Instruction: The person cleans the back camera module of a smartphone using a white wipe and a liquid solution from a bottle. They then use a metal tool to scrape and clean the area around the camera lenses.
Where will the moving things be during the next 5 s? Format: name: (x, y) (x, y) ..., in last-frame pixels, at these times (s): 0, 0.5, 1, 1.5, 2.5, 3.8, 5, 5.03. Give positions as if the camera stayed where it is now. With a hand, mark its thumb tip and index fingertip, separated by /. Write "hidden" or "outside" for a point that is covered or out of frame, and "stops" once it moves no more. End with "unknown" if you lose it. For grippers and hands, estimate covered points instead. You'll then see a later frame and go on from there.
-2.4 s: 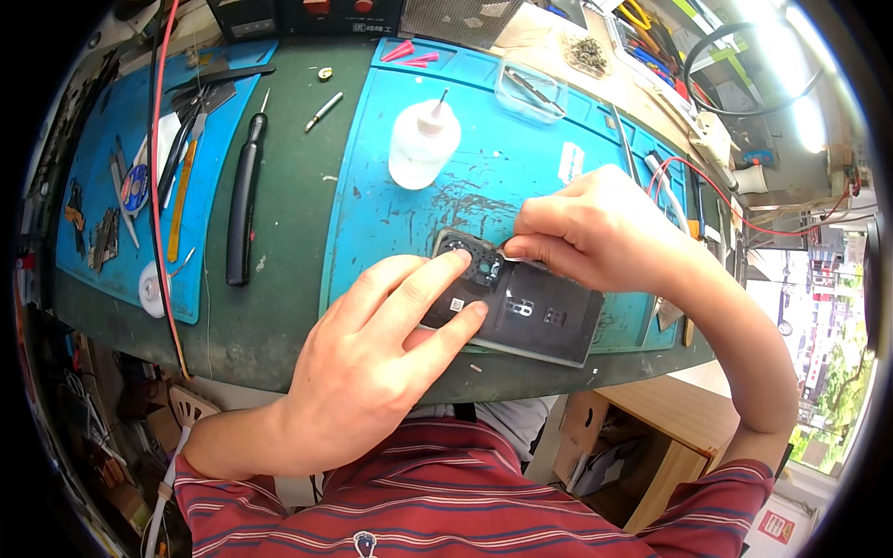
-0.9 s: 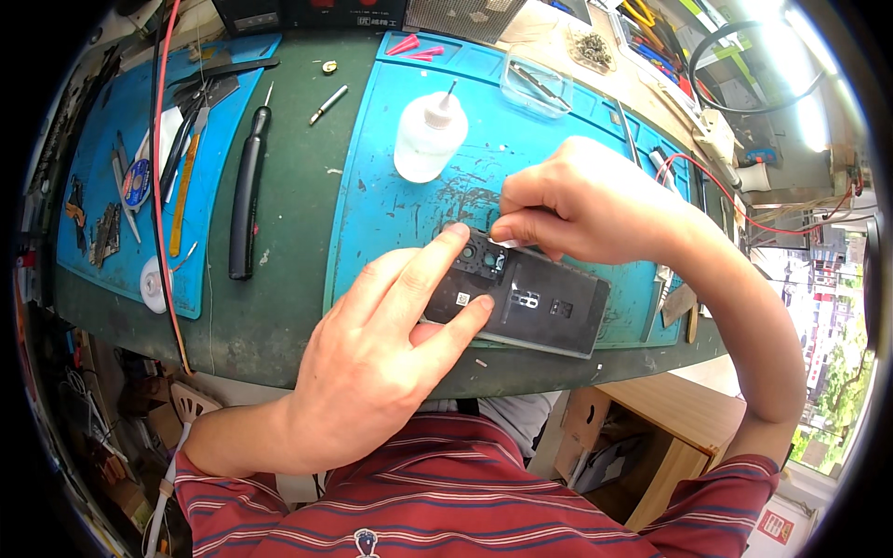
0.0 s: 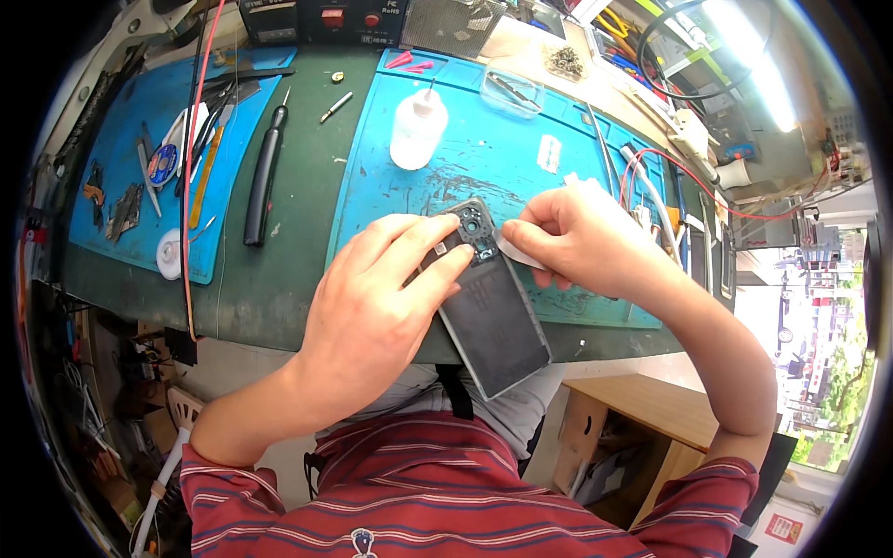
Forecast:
dark smartphone back cover: (486, 300) (485, 301) (484, 300) (485, 298) (480, 301) (480, 301) (467, 310) (466, 310)
translucent squeeze bottle with needle tip: (417, 130) (417, 130) (417, 130) (417, 130) (432, 172) (405, 102) (420, 110) (420, 110)
thin metal pry tool with blue-black handle: (519, 251) (509, 245) (510, 245) (519, 245) (506, 232) (494, 228) hidden hidden
left hand: (427, 289)/(459, 248) (437, 293)/(463, 249) (440, 293)/(464, 252) (436, 295)/(464, 250) (407, 196)/(451, 144) (408, 121)/(380, 60) (386, 289)/(436, 208) (386, 289)/(436, 208)
right hand: (503, 231)/(539, 264) (508, 238)/(522, 256) (509, 230)/(525, 255) (504, 225)/(524, 244) (513, 216)/(515, 234) (503, 216)/(500, 232) (476, 252)/(481, 247) (475, 248)/(481, 249)

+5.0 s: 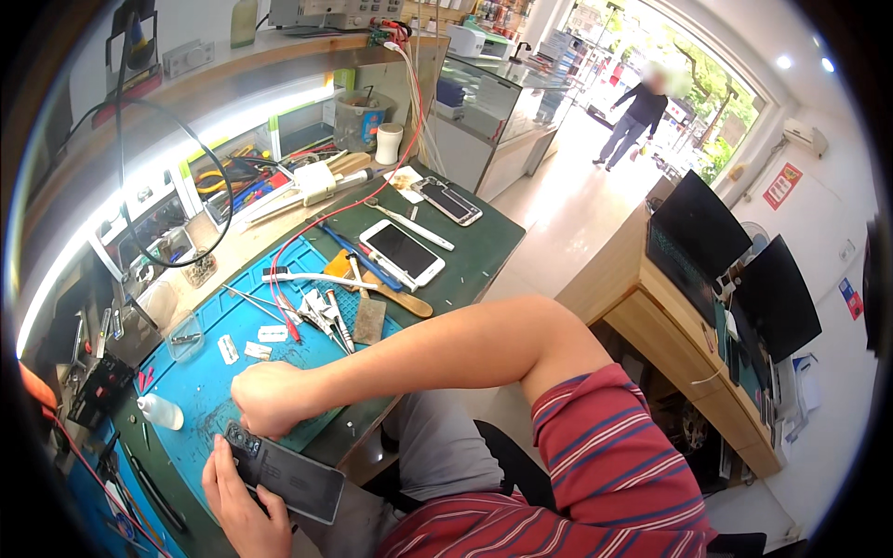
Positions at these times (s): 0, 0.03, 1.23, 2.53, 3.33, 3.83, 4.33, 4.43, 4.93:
thin metal pry tool with blue-black handle: hidden hidden (288, 401) (288, 401) (288, 401) (288, 401) (313, 408) (314, 407) (292, 421)
left hand: (253, 498)/(219, 441) (253, 498)/(219, 441) (258, 491)/(219, 439) (252, 477)/(187, 442) (238, 498)/(202, 475) (311, 500)/(232, 470) (289, 475)/(232, 437) (291, 476)/(239, 437) (290, 477)/(247, 439)
right hand: (271, 432)/(273, 425) (268, 430)/(274, 425) (546, 292)/(563, 266) (516, 531)/(510, 505) (422, 469)/(424, 463) (346, 419)/(308, 397) (273, 418)/(289, 392) (271, 419)/(292, 405) (267, 415)/(290, 422)

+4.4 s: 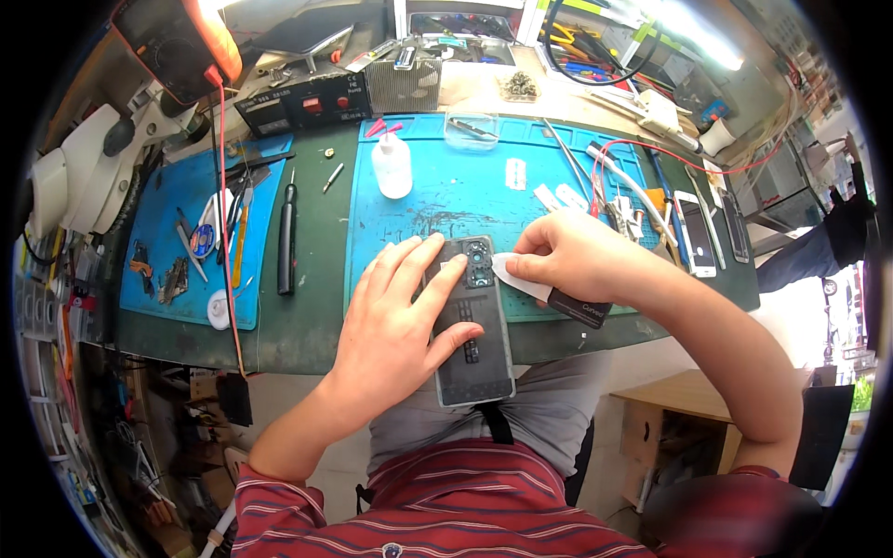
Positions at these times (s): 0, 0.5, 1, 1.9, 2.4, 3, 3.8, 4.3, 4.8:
translucent squeeze bottle with needle tip: (392, 166) (392, 166) (392, 166) (392, 166) (392, 166) (420, 201) (451, 232) (395, 174) (410, 173)
thin metal pry tool with blue-black handle: (550, 292) (520, 286) (517, 282) (512, 270) (548, 272) (535, 271) (529, 272) (530, 277) (539, 280)
left hand: (466, 330)/(456, 257) (466, 332)/(464, 266) (467, 336)/(465, 265) (465, 336)/(465, 265) (474, 329)/(445, 241) (419, 226)/(433, 171) (424, 246)/(459, 211) (394, 183)/(379, 133) (436, 303)/(419, 223)
right hand: (504, 268)/(524, 271) (503, 261)/(512, 284) (506, 257)/(512, 281) (500, 248)/(511, 271) (499, 247)/(523, 267) (491, 245)/(513, 262) (487, 245)/(514, 259) (485, 252)/(513, 262) (488, 247)/(506, 270)

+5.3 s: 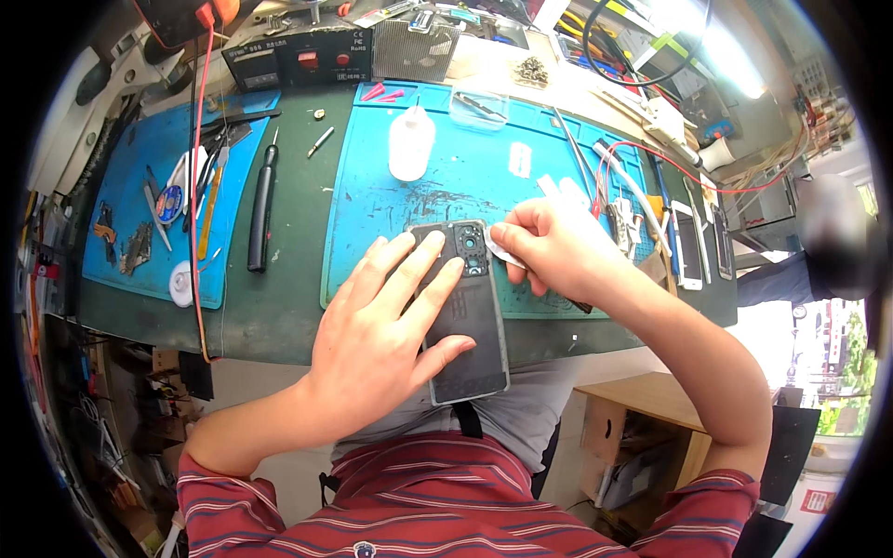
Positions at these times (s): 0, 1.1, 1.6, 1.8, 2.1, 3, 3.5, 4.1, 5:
dark smartphone back cover: (460, 310) (445, 304) (448, 300) (448, 301) (438, 302) (425, 279) (424, 276) stops
thin metal pry tool with blue-black handle: (508, 255) (521, 248) (519, 245) (518, 244) (511, 246) (526, 276) (523, 268) (518, 264) (520, 273)
left hand: (452, 344)/(457, 263) (438, 356)/(454, 271) (435, 366)/(457, 274) (431, 366)/(456, 275) (419, 341)/(430, 248) (427, 341)/(458, 270) (425, 340)/(457, 270) (409, 327)/(442, 246) (408, 320)/(440, 244)
right hand: (493, 232)/(505, 261) (502, 232)/(530, 253) (500, 233)/(523, 243) (499, 231)/(522, 238) (498, 233)/(526, 246) (511, 258)/(525, 278) (503, 250)/(525, 269) (497, 249)/(522, 259) (511, 261)/(533, 274)

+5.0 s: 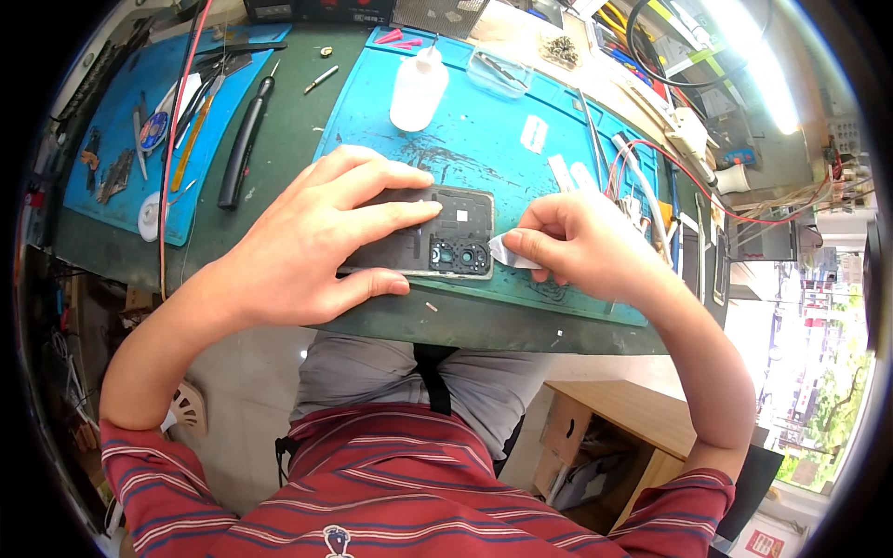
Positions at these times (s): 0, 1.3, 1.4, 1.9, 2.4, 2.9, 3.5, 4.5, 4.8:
dark smartphone back cover: (405, 234) (409, 237) (410, 237) (408, 238) (409, 241) (407, 242) (406, 242) (490, 254) (502, 222)
thin metal pry tool with blue-black handle: (513, 255) (508, 252) (507, 252) (499, 248) (482, 247) (465, 242) (457, 236) (500, 322) (500, 279)
left hand: (383, 285)/(432, 207) (386, 289)/(433, 209) (386, 288)/(432, 210) (387, 289)/(432, 210) (385, 292)/(432, 212) (386, 292)/(432, 213) (387, 284)/(417, 205) (449, 253)/(481, 217) (414, 90)/(402, 31)
right hand: (506, 241)/(527, 258) (504, 234)/(513, 247) (503, 233)/(512, 247) (495, 232)/(511, 237) (486, 231)/(502, 229) (463, 231)/(475, 222) (452, 230)/(458, 214) (493, 304)/(521, 317) (504, 264)/(525, 291)

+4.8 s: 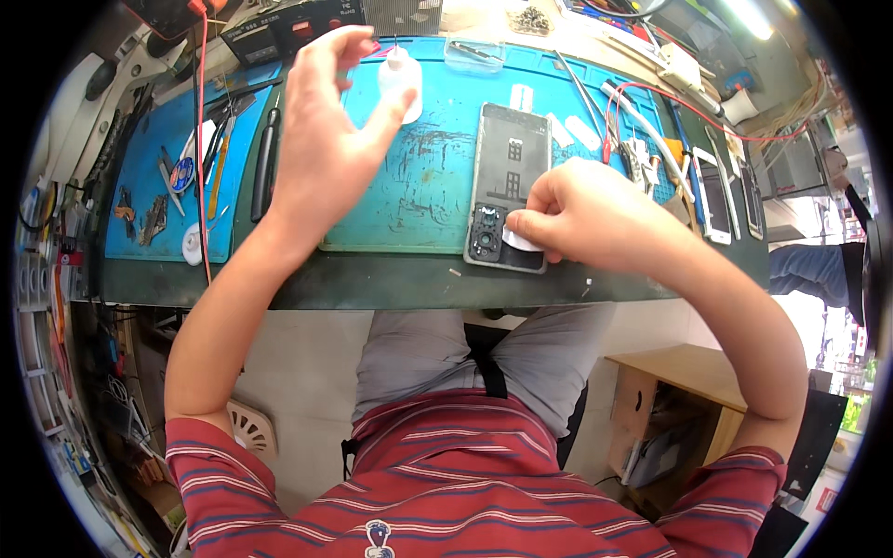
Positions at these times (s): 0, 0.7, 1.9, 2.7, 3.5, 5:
translucent squeeze bottle with needle tip: (399, 85) (465, 206) (380, 94) stops
left hand: (399, 89)/(373, 42) (426, 214)/(482, 177) (372, 141)/(334, 76) (454, 275)/(472, 202) stops

